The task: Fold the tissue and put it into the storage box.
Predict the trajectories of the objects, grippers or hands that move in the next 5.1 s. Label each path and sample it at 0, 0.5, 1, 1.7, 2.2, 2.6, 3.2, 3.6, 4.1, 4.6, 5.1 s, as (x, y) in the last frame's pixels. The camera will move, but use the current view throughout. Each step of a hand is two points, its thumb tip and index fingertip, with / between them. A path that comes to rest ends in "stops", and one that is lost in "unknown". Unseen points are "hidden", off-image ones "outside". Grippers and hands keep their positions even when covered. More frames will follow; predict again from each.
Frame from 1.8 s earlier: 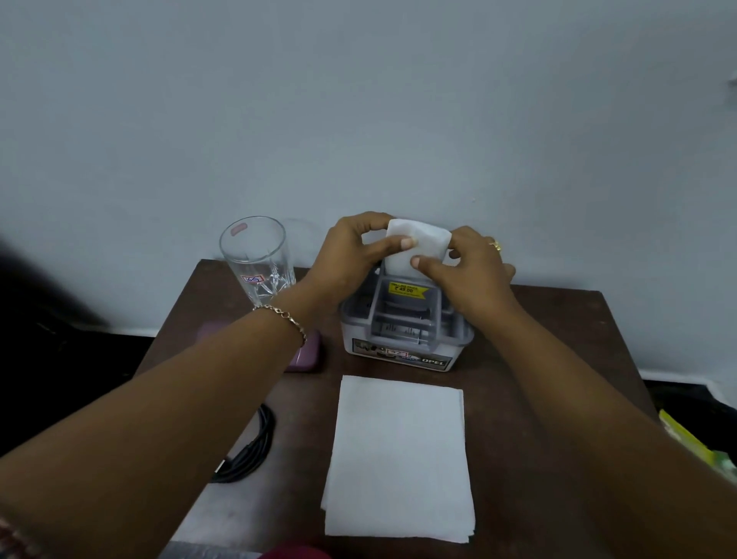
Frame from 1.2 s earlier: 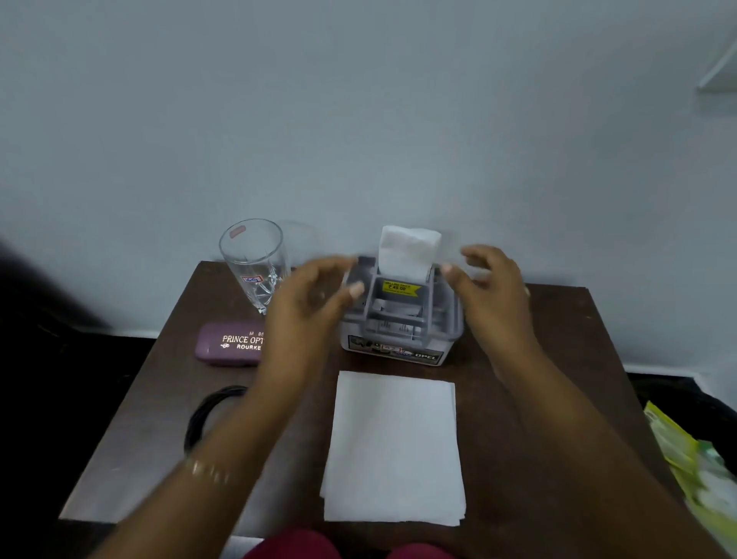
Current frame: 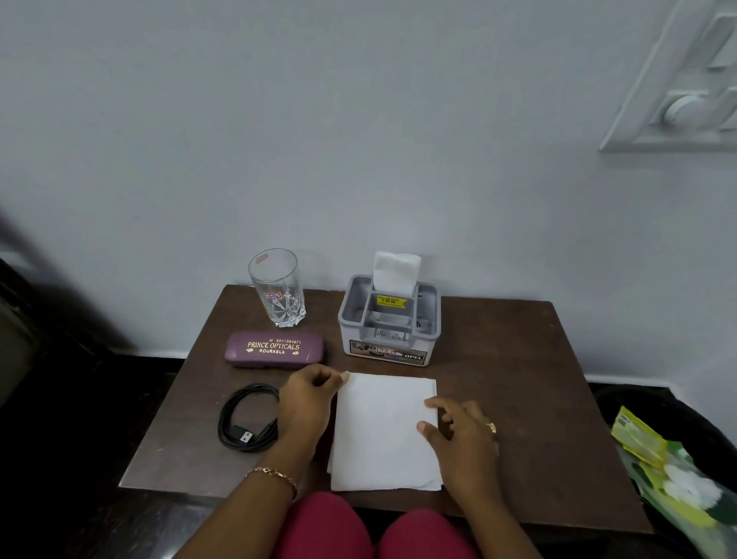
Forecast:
white paper tissue: (386, 432) (383, 431) (383, 434) (389, 439) (389, 417) (390, 424) (410, 410) (411, 429) (403, 400) (382, 340) (390, 274)
left hand: (347, 371)/(343, 382) (346, 379)/(339, 383) (347, 382)/(346, 385) (358, 406)/(349, 365) (377, 399)/(380, 390) (370, 387)/(385, 383) (348, 369)/(373, 370) (375, 384)/(379, 365) (379, 408)/(367, 385) (383, 298)/(391, 299) (394, 239)/(394, 232)
right hand: (417, 424)/(422, 403) (416, 423)/(435, 415) (415, 422)/(438, 407) (443, 400)/(434, 398) (430, 395)/(442, 365) (429, 410)/(411, 390) (470, 394)/(446, 404) (464, 409)/(458, 432) (401, 385)/(403, 360) (378, 344)/(374, 322) (398, 290)/(402, 283)

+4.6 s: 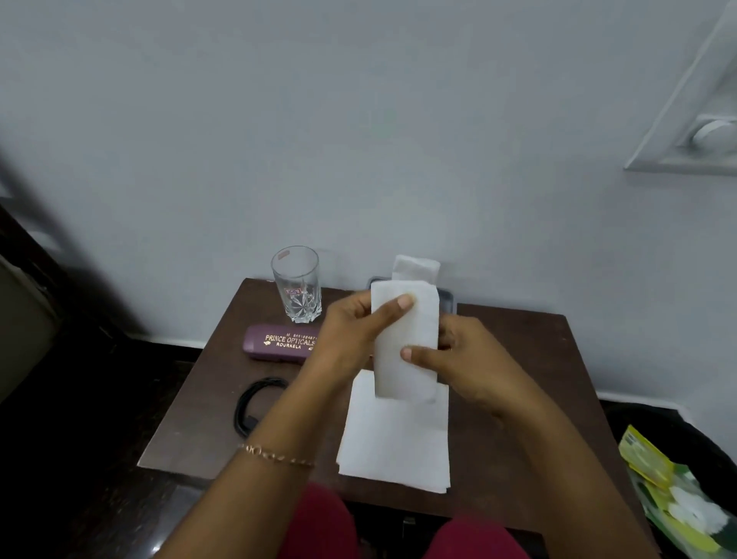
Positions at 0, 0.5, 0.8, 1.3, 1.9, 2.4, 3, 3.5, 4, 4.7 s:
white paper tissue: (405, 340) (410, 274) (411, 281) (408, 291) (410, 294) (416, 291) stops
white paper tissue: (396, 436) (396, 436) (396, 436) (396, 436) (396, 436) (396, 436) (403, 426) (404, 381) (415, 391) (420, 354)
left hand: (407, 300)/(413, 302) (417, 244)/(418, 237) (404, 276)/(400, 257) (400, 284)/(397, 286) (401, 290)/(398, 290) (352, 313)/(358, 311) (397, 407)/(395, 403) (384, 363)/(390, 364) (381, 380)/(355, 324) (410, 382)/(396, 319)
right hand: (399, 344)/(396, 323) (417, 294)/(421, 287) (413, 301)/(419, 292) (411, 307)/(419, 298) (420, 299)/(423, 297) (461, 335)/(467, 331) (424, 459)/(436, 455) (457, 389)/(442, 376) (456, 393)/(457, 382) (417, 384)/(400, 375)

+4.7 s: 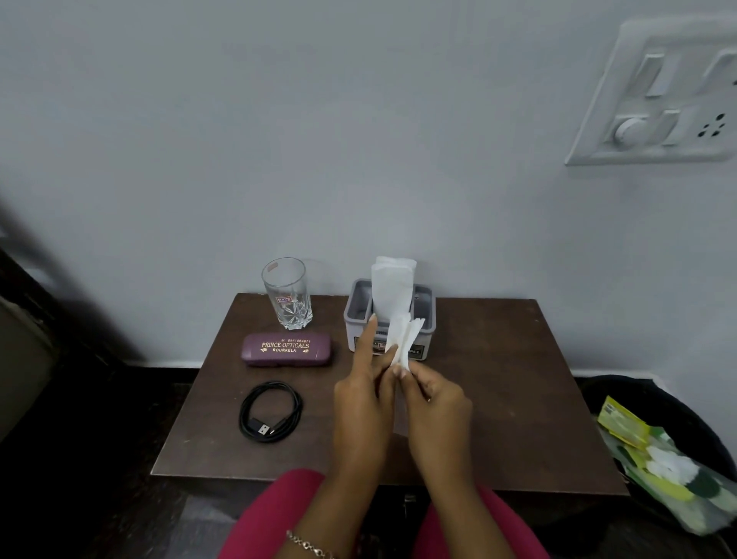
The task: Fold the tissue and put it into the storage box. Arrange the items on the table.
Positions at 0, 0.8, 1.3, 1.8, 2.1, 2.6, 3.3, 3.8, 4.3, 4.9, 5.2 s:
white paper tissue: (403, 342) (391, 351) (387, 284) (381, 296) (388, 299) (393, 304) (389, 307) (390, 305) (447, 302) stops
gray plastic storage box: (389, 323) (389, 323) (389, 323) (389, 323) (389, 323) (389, 323) (389, 323) (389, 323) (399, 317) (444, 318) (444, 321)
left hand: (395, 365)/(377, 311) (394, 328)/(400, 328) (380, 271)/(383, 261) (368, 294)/(370, 285) (375, 293)/(378, 286) (381, 297)/(382, 295) (376, 301)/(374, 302) (358, 287)/(359, 285) (362, 306)/(363, 299) (406, 304)/(403, 295) (367, 274)/(363, 264)
right hand: (402, 366)/(385, 360) (377, 377)/(376, 371) (393, 303)/(399, 291) (382, 315)/(391, 303) (387, 313)/(399, 304) (387, 317)/(401, 305) (391, 308)/(400, 308) (402, 294)/(408, 287) (444, 316)/(439, 312) (490, 312)/(486, 307) (487, 301)/(510, 288)

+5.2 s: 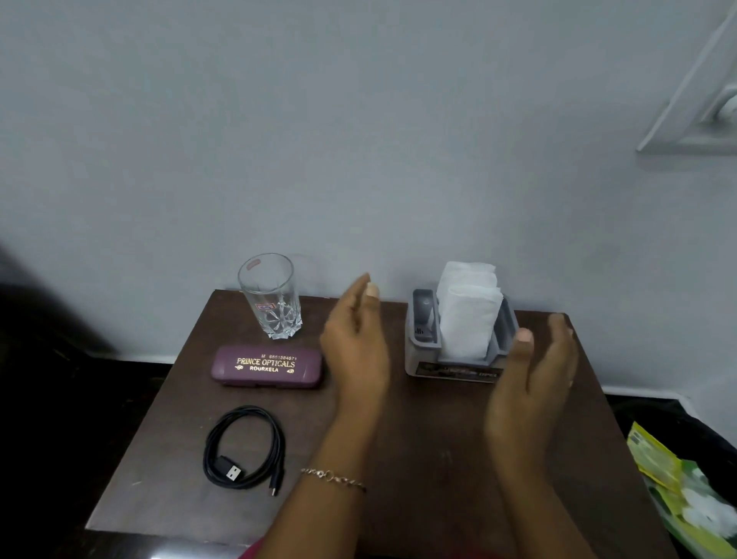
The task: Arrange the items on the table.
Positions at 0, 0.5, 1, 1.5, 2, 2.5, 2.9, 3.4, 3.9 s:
clear drinking glass: (272, 296) (272, 296) (292, 288) (421, 372) (497, 432) stops
purple eyeglass case: (266, 367) (266, 367) (266, 367) (266, 367) (266, 367) (266, 367) (266, 367) (266, 367) (293, 341)
left hand: (371, 286)/(366, 271) (214, 291)/(231, 293) (227, 266)/(284, 274) (426, 355)/(435, 358) (506, 422)/(492, 405) (506, 431)/(479, 408) (344, 354)/(328, 333) (209, 349)/(194, 346) (243, 319)/(260, 325)
right hand: (530, 333)/(557, 314) (301, 278)/(309, 276) (314, 275)/(313, 273) (459, 368)/(421, 357) (540, 433)/(497, 441) (536, 439)/(500, 441) (482, 441)/(488, 368) (319, 375)/(337, 361) (335, 342)/(354, 326)

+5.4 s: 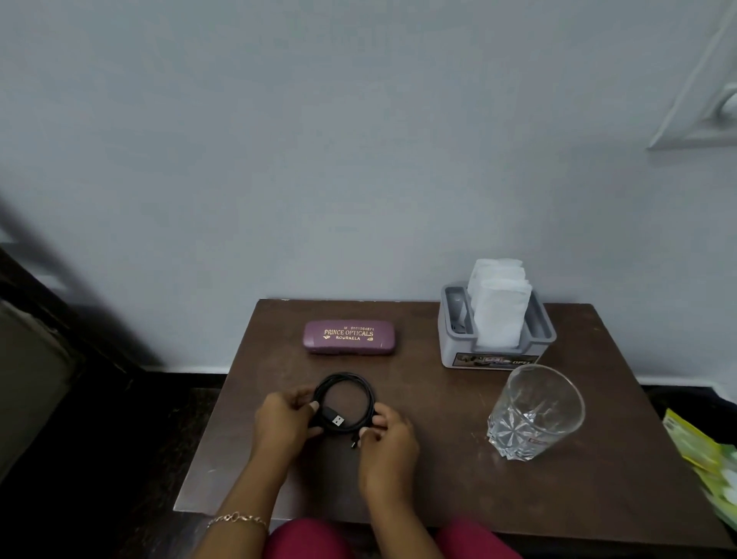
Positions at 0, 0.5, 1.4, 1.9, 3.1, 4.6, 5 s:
clear drinking glass: (533, 413) (533, 413) (533, 413) (533, 413) (533, 413) (533, 413) (517, 404)
left hand: (309, 411)/(314, 395) (311, 401)/(310, 382) (342, 420)/(351, 401) (342, 418)/(349, 396) (320, 411)/(309, 369) (485, 468)/(470, 393) (497, 465)/(491, 401)
right hand: (369, 432)/(372, 402) (379, 425)/(385, 400) (356, 429)/(382, 415) (371, 416)/(381, 379) (390, 418)/(389, 387) (514, 487)/(546, 419) (501, 453)/(517, 404)

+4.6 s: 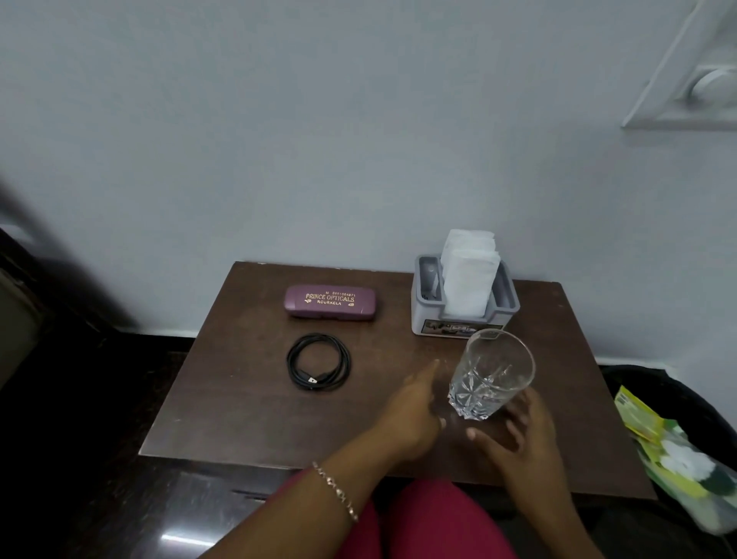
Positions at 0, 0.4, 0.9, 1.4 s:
clear drinking glass: (489, 375) (477, 367) (461, 363) (461, 363)
left hand: (442, 424)/(435, 357) (452, 420)/(453, 365) (396, 382)/(395, 335) (409, 358)/(415, 306)
right hand: (468, 442)/(503, 383) (458, 412)/(477, 367) (500, 401)/(525, 356) (474, 360)/(495, 318)

